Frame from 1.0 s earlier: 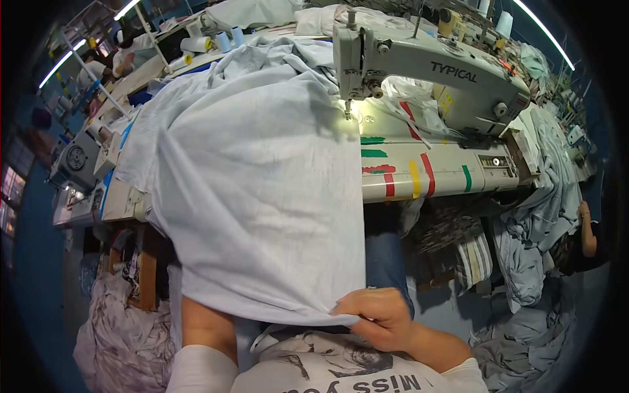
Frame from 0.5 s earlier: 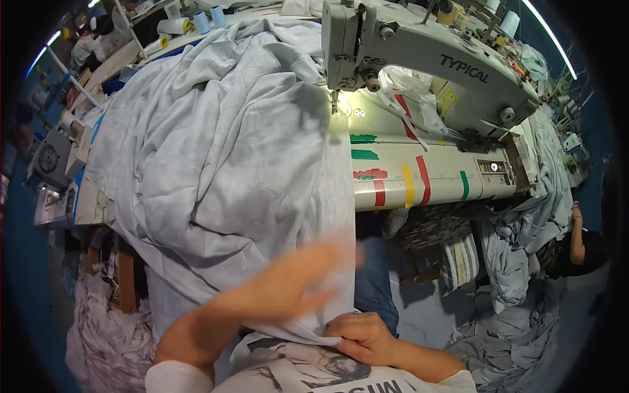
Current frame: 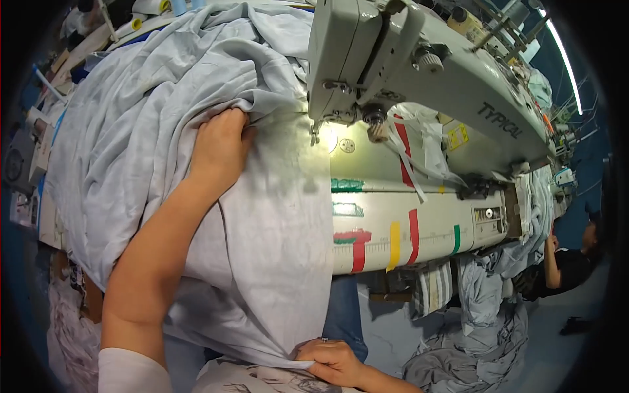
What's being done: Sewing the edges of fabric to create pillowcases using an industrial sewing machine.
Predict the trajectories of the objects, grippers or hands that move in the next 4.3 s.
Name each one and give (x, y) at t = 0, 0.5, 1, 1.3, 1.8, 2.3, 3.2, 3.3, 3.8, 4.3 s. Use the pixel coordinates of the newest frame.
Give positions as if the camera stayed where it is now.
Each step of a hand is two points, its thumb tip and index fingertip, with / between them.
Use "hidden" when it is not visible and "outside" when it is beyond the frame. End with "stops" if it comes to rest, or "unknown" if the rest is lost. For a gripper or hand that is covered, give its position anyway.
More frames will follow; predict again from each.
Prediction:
light gray fabric: (211, 187) (229, 150) (231, 133) (229, 125) (182, 186) (137, 206) (131, 168) (133, 168) (132, 166) (125, 184)
left hand: (250, 132)/(244, 126) (250, 95)/(249, 82) (247, 69)/(246, 65) (252, 44)/(254, 36) (190, 286)/(184, 279) (199, 278)/(167, 272) (191, 241)/(157, 228) (192, 234)/(158, 221) (143, 217)/(141, 213) (118, 262)/(123, 259)
right hand: (304, 365)/(298, 359) (310, 332)/(302, 326) (310, 291)/(301, 275) (307, 231)/(301, 228) (300, 271)/(285, 263) (270, 209)/(268, 203) (269, 41)/(267, 47) (268, 43)/(267, 50) (268, 55)/(271, 61) (260, 79)/(268, 83)

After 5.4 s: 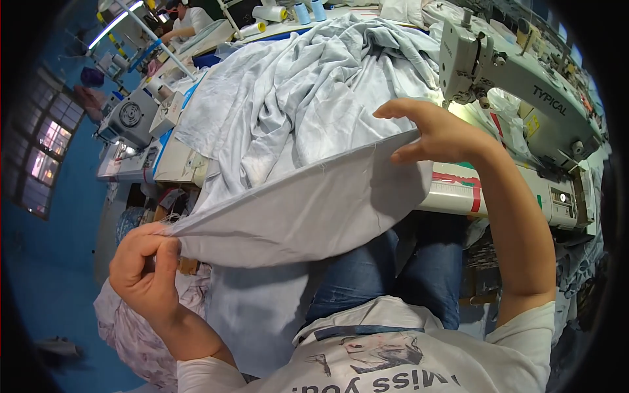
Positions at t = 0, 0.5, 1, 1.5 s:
light gray fabric: (310, 142) (357, 159) (337, 162) (359, 165)
left hand: (171, 243)/(166, 244) (224, 376)/(217, 370) (262, 277)/(263, 260) (420, 114)/(417, 95)
right hand: (399, 155)/(381, 117) (370, 358)/(373, 339) (386, 338)/(379, 331) (401, 344)/(393, 336)

